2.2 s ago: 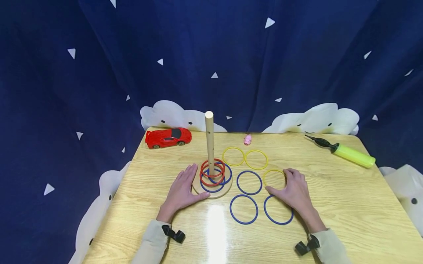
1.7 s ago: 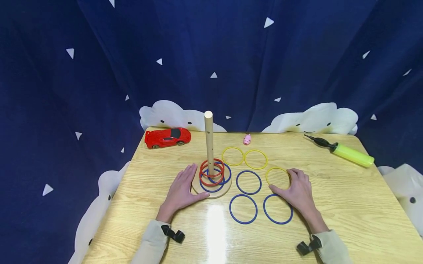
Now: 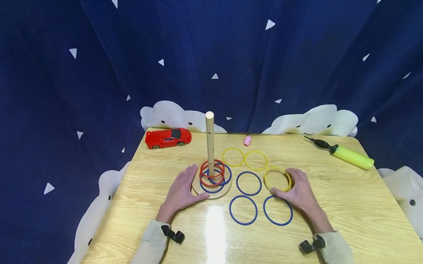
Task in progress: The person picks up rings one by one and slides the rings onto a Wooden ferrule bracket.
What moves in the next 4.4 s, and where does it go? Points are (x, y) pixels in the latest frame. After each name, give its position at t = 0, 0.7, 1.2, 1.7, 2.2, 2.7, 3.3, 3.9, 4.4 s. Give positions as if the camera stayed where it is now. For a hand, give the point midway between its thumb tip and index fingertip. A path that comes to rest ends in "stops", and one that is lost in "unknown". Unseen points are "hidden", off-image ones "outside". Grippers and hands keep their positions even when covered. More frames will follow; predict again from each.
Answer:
yellow plastic ring: (277, 179) (273, 162) (266, 145) (251, 127) (225, 120) (212, 141) (215, 169) (219, 174) (219, 174)
right hand: (281, 180) (278, 164) (270, 147) (257, 129) (231, 122) (217, 142) (219, 169) (232, 173) (255, 185)

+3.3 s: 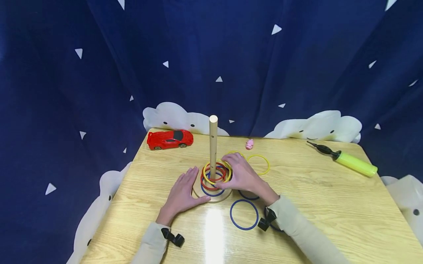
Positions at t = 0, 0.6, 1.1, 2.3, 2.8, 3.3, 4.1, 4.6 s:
blue plastic ring: (278, 216) (278, 216) (278, 216) (280, 215) (281, 209) (282, 207) (280, 203) (272, 191)
right hand: (221, 172) (234, 177) (257, 189) (275, 212) (281, 208) (283, 208) (282, 204) (275, 191)

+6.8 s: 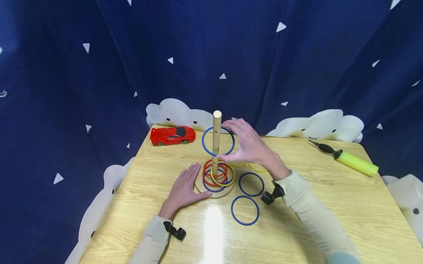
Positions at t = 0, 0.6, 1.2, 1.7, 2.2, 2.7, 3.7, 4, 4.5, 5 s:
blue plastic ring: (218, 142) (216, 166) (212, 174) stops
yellow plastic ring: (259, 164) (259, 164) (259, 164) (259, 164) (259, 164) (260, 163) (263, 163) (263, 162) (263, 155) (263, 139)
right hand: (223, 142) (218, 165) (214, 172) (241, 166) (265, 160) (262, 163) (264, 165) (265, 163) (266, 157) (266, 141)

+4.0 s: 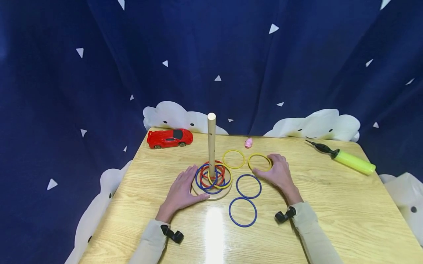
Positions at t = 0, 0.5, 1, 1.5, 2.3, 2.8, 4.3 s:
yellow plastic ring: (260, 163) (260, 156) (258, 140) (240, 120) (216, 146) (218, 169) (210, 168)
right hand: (262, 164) (263, 158) (262, 142) (245, 123) (220, 147) (221, 168) (255, 179)

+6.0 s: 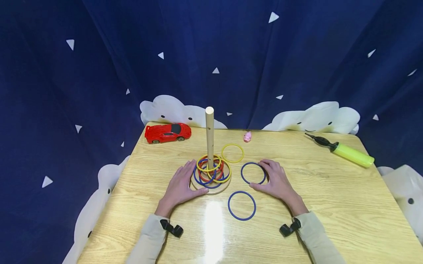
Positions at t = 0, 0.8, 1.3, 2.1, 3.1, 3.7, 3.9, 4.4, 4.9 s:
blue plastic ring: (254, 174) (254, 174) (255, 174) (255, 175) (255, 173) (256, 150) (254, 140) (243, 115) (216, 122)
right hand: (257, 174) (257, 175) (257, 175) (257, 176) (258, 174) (260, 152) (258, 141) (247, 118) (222, 123)

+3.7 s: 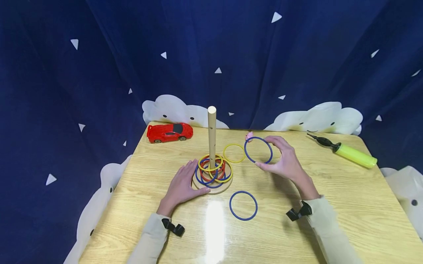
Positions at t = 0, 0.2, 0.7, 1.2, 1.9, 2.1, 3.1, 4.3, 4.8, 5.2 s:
blue plastic ring: (258, 150) (256, 140) (245, 114) (219, 121) (218, 156) (217, 163) (215, 174) stops
right hand: (262, 152) (260, 141) (249, 118) (225, 122) (222, 157) (220, 162) (229, 176) (245, 203) stops

